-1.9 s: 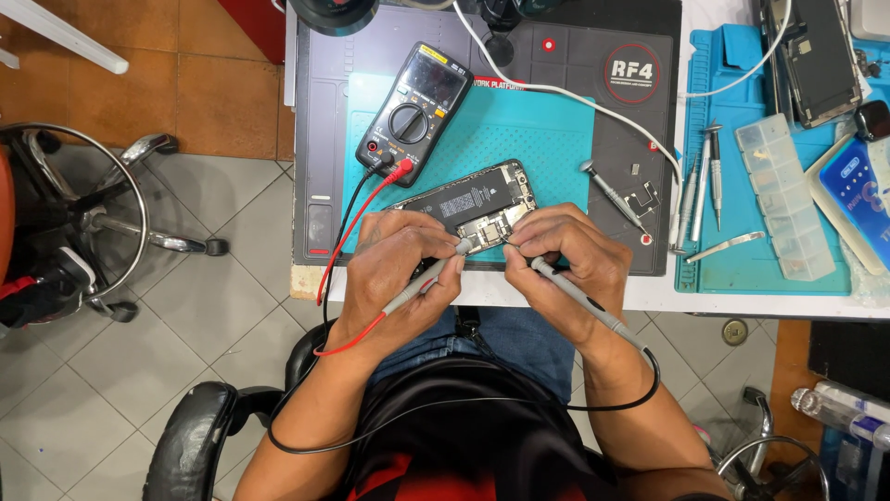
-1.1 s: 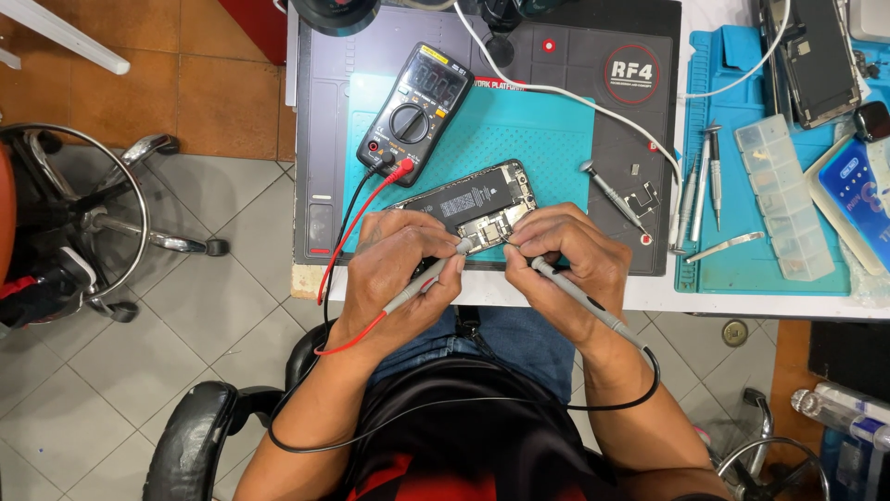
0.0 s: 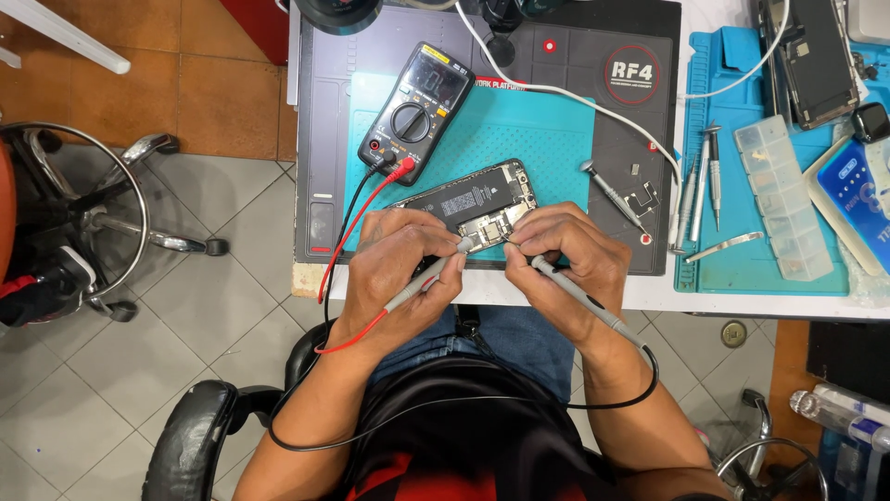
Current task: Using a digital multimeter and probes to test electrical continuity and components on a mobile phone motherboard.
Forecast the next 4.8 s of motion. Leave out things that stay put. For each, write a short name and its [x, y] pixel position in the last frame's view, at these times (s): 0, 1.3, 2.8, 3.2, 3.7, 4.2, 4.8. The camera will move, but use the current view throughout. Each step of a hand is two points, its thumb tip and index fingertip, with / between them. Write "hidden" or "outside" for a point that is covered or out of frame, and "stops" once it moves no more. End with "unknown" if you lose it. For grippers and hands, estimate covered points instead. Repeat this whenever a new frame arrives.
grey test probe with red lead: [426, 278] [426, 276] [385, 266] stops
grey test probe with black lead: [585, 301] [607, 304] [529, 372] [500, 376] stops
left hand: [460, 250]/[453, 254] [461, 250]/[454, 254] [415, 246]/[414, 243] [416, 246]/[412, 241] [419, 246]/[412, 242] [420, 246]/[414, 244] [426, 245]/[419, 243]
right hand: [501, 238]/[521, 256] [529, 241]/[553, 252] [456, 301]/[470, 308] [433, 309]/[443, 319] stops

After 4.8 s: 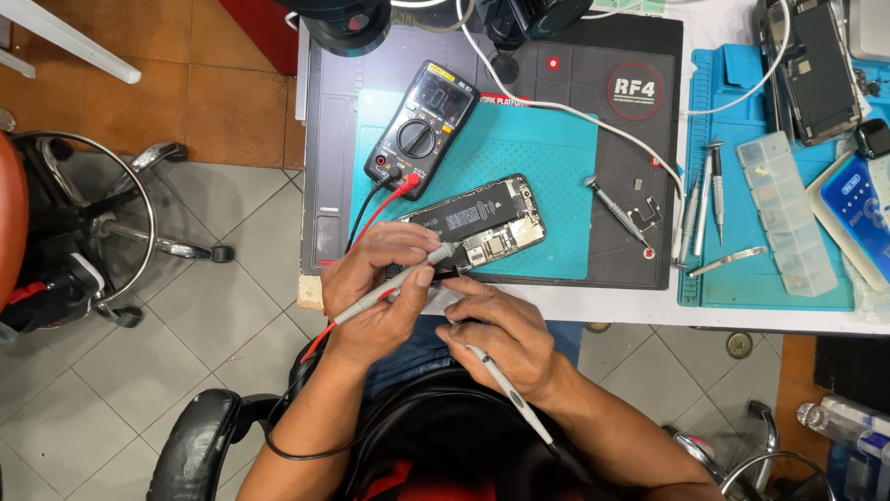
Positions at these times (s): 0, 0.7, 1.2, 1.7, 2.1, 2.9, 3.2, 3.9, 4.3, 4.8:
grey test probe with red lead: [394, 284] [399, 303] [393, 295] [401, 294] [419, 301] [441, 289] [448, 318] [447, 297] stops
grey test probe with black lead: [508, 388] [612, 330] [627, 328] [625, 332] [621, 334] [615, 338] stops
left hand: [429, 261]/[423, 259] [430, 279]/[420, 272] [415, 286]/[407, 274] [429, 282]/[421, 271] [451, 289]/[442, 278] [483, 271]/[475, 271] [488, 298]/[481, 302] [481, 272]/[478, 277] stops
right hand: [440, 325]/[449, 332] [552, 258]/[568, 269] [556, 262]/[572, 267] [556, 260]/[573, 265] [557, 258]/[572, 266] [550, 264]/[571, 273] stops

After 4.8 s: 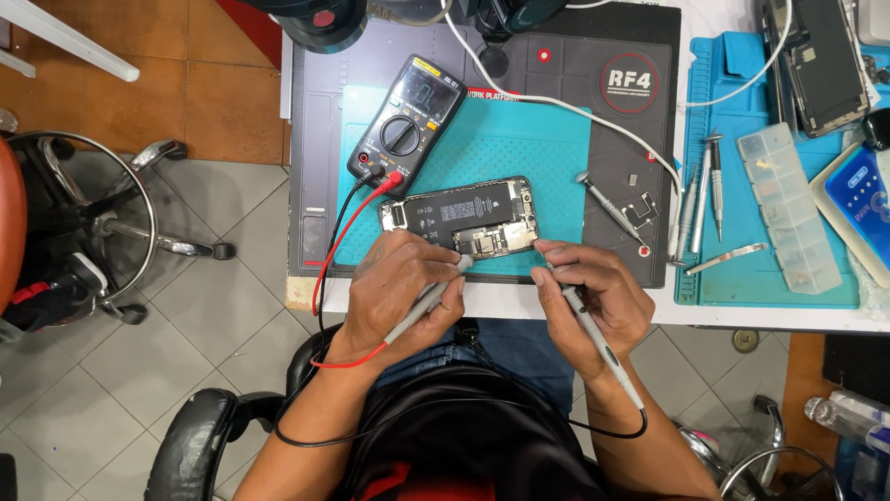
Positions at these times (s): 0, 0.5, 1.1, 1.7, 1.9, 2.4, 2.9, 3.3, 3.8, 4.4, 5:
grey test probe with red lead: [427, 299] [427, 299] [426, 298] [426, 298] [425, 297] [426, 296] [425, 297] [425, 297] [426, 295] [415, 294] [397, 291]
grey test probe with black lead: [599, 341] [603, 351] [593, 329] [577, 338] [576, 340] [573, 337] [574, 339] [576, 340] [580, 336] [579, 337] [600, 348]
left hand: [463, 274]/[461, 279] [462, 275]/[459, 277] [461, 275]/[459, 277] [462, 273]/[460, 275] [461, 272]/[458, 275] [461, 275]/[458, 275] [459, 272]/[457, 275] [461, 274]/[458, 274] [460, 273]/[458, 275] [452, 270]/[448, 276] [434, 266]/[427, 272]
right hand: [535, 267]/[555, 276] [535, 273]/[555, 284] [521, 253]/[543, 262] [508, 260]/[523, 275] [507, 260]/[522, 278] [503, 261]/[518, 279] [504, 261]/[518, 279] [507, 261]/[522, 281] [505, 260]/[526, 279] [505, 259]/[524, 282] [570, 296]/[559, 263]

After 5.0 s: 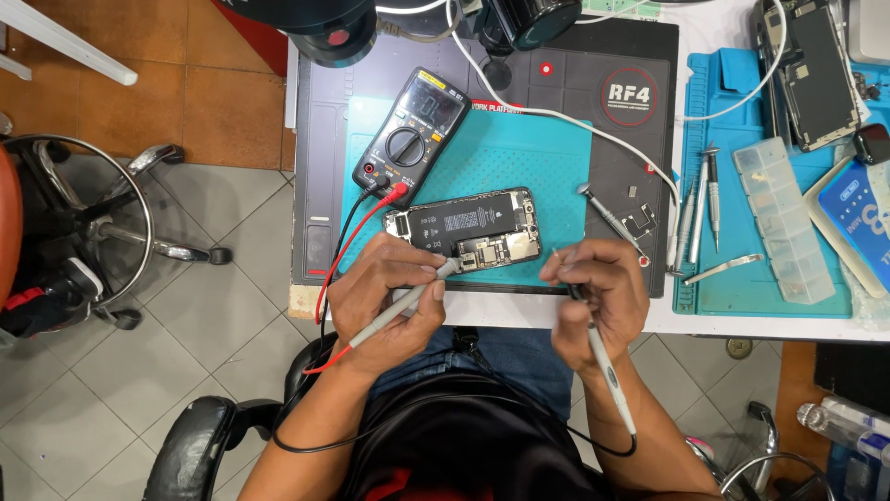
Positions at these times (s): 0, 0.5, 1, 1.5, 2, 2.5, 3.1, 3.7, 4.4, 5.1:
opened smartphone with exposed battery and board: [463, 232] [463, 232] [463, 232] [463, 232] [462, 235] [463, 225] [485, 258] [518, 253] [498, 246] [496, 247]
grey test probe with red lead: [405, 302] [404, 302] [408, 302] [415, 306] [412, 295] [427, 279] [436, 335] [466, 352] [453, 327] [445, 309]
grey test probe with black lead: [604, 359] [603, 360] [600, 360] [578, 362] [547, 362] [535, 360] [538, 365] [550, 341] [559, 299] [566, 361]
left hand: [442, 277]/[434, 283] [438, 275]/[433, 280] [443, 276]/[437, 279] [455, 281]/[448, 287] [441, 269]/[439, 265] [459, 261]/[446, 245] [473, 325]/[457, 302] [495, 354]/[494, 329] [482, 310]/[469, 296] [471, 283]/[468, 276]
right hand: [574, 308]/[563, 274] [587, 313]/[555, 275] [564, 283]/[564, 274] [526, 284]/[538, 289] [505, 286]/[528, 279] [481, 307]/[519, 282] [469, 340]/[542, 290] [500, 327]/[577, 264] [529, 320]/[553, 224] [516, 281]/[531, 291]

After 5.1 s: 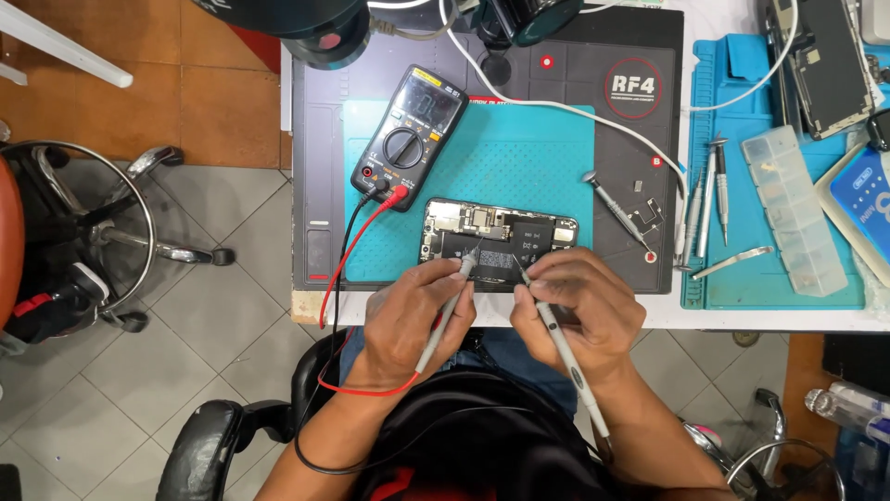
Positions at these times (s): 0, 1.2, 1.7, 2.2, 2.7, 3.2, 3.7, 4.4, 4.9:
grey test probe with black lead: [570, 363] [566, 317] [599, 288] [593, 233] [591, 225] stops
right hand: [517, 282]/[533, 293] [503, 253]/[512, 251] [515, 247]/[521, 236] [503, 229]/[521, 221] stops

